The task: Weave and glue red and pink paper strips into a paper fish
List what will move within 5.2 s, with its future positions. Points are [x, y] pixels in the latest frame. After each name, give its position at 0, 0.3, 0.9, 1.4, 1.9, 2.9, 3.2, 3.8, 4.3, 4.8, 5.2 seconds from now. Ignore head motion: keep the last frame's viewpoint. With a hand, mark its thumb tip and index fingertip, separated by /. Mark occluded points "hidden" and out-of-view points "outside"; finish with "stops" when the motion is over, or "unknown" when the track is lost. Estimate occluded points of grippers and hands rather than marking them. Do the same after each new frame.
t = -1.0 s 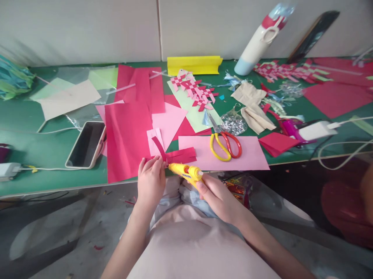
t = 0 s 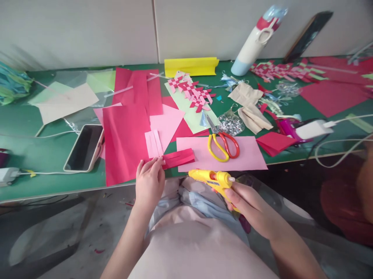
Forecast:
yellow hot glue gun: [216, 181] [217, 181] [221, 176] [220, 174] [222, 175] [211, 165] [209, 150] [197, 145] stops
left hand: [160, 167]/[165, 162] [163, 165]/[164, 159] [162, 164]/[164, 159] [162, 164]/[164, 161] [162, 163]/[164, 161] [156, 168]/[163, 161] [157, 170]/[164, 159] [158, 170]/[166, 162] [158, 172]/[166, 163] [156, 173]/[165, 163] [155, 173]/[165, 164]
right hand: [224, 186]/[227, 202] [226, 189]/[228, 205] [229, 185]/[233, 200] [229, 183]/[230, 198] [231, 184]/[231, 198] [218, 174]/[212, 184] [214, 157]/[201, 162] [200, 152]/[195, 161] [200, 151]/[193, 158] stops

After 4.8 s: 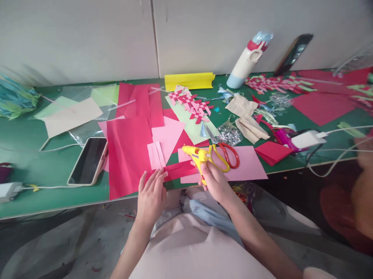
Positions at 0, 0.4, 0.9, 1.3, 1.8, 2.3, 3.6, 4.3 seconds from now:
yellow hot glue gun: [199, 157] [199, 156] [199, 156] [193, 158] [185, 160] [195, 166] [185, 172] [182, 175]
left hand: [160, 185]/[168, 174] [158, 185]/[168, 176] [159, 185]/[168, 173] [163, 185]/[168, 172] [169, 184]/[170, 171] [167, 184]/[166, 169] [164, 185]/[164, 169] [164, 185]/[163, 169]
right hand: [202, 163]/[195, 170] [202, 163]/[195, 169] [202, 162]/[196, 170] [196, 165]/[192, 170] [189, 166]/[185, 172] [201, 172]/[198, 184] [191, 178]/[192, 191] [189, 182]/[188, 190]

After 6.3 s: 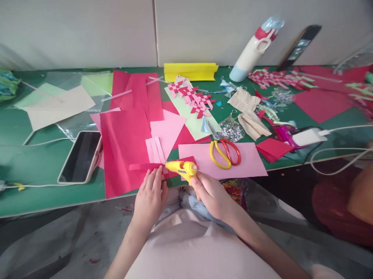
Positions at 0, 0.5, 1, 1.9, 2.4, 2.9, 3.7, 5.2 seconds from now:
yellow hot glue gun: [184, 170] [185, 170] [186, 170] [219, 156] [225, 155] [222, 155] [215, 158] [217, 162]
right hand: [192, 177]/[194, 189] [193, 176]/[195, 189] [193, 176]/[194, 189] [226, 162]/[211, 168] [231, 161]/[217, 167] [229, 162]/[215, 169] [221, 165]/[209, 175] [222, 170]/[208, 175]

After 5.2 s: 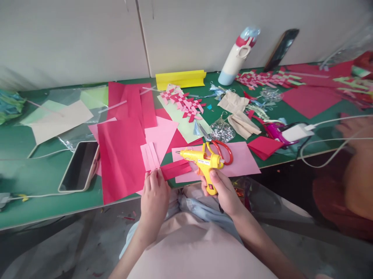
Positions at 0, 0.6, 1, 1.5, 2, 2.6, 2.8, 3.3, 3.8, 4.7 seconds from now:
yellow hot glue gun: [205, 163] [203, 162] [202, 160] [202, 160] [212, 160] [227, 159] [222, 159] [217, 160] [212, 160] [201, 162]
left hand: [164, 182]/[161, 169] [163, 181]/[159, 169] [163, 181]/[160, 169] [153, 185]/[157, 177] [170, 169]/[167, 159] [155, 160]/[154, 161] [145, 163]/[144, 163] [141, 169]/[134, 169] [164, 195]/[153, 214] [169, 182]/[166, 169]
right hand: [210, 169]/[199, 176] [207, 169]/[197, 177] [206, 168]/[196, 174] [208, 166]/[200, 175] [220, 166]/[205, 173] [236, 167]/[219, 173] [230, 167]/[217, 176] [224, 168]/[213, 179] [219, 167]/[207, 176] [205, 166]/[194, 174]

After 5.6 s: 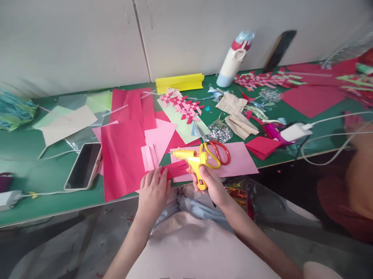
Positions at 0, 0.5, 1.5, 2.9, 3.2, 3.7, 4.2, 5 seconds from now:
yellow hot glue gun: [195, 160] [197, 160] [185, 155] [190, 160] [192, 160] [183, 157] [183, 153] [165, 150]
woven red and pink paper strips: [157, 168] [158, 168] [157, 173] [155, 180] [156, 183] [152, 181] [155, 177] [152, 175]
left hand: [167, 180]/[167, 169] [168, 183]/[169, 170] [174, 195]/[178, 180] [168, 194]/[174, 190] [163, 198]/[172, 196] [152, 187]/[153, 182] [153, 172]/[149, 174] [151, 177]/[151, 175]
right hand: [201, 164]/[191, 174] [201, 164]/[194, 175] [189, 160]/[185, 168] [195, 167]/[186, 173] [197, 167]/[194, 179] [187, 163]/[185, 175] [188, 157]/[186, 172] [172, 152]/[172, 166]

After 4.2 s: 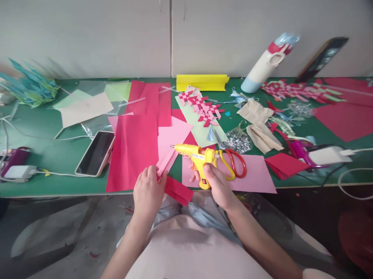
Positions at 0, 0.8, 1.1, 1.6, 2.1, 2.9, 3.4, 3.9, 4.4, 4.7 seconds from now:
yellow hot glue gun: [200, 158] [181, 152] [186, 150] [202, 157] [185, 170] [181, 172] [178, 175] stops
left hand: [163, 171]/[158, 172] [160, 176]/[160, 174] [165, 170]/[159, 173] [158, 171]/[157, 175] [156, 175]/[155, 181] stops
right hand: [205, 164]/[199, 179] [188, 156]/[185, 170] [193, 155]/[188, 169] [208, 160]/[197, 168] [193, 173]/[188, 186] [189, 175]/[192, 188] [186, 179]/[188, 189] [185, 177]/[186, 187] stops

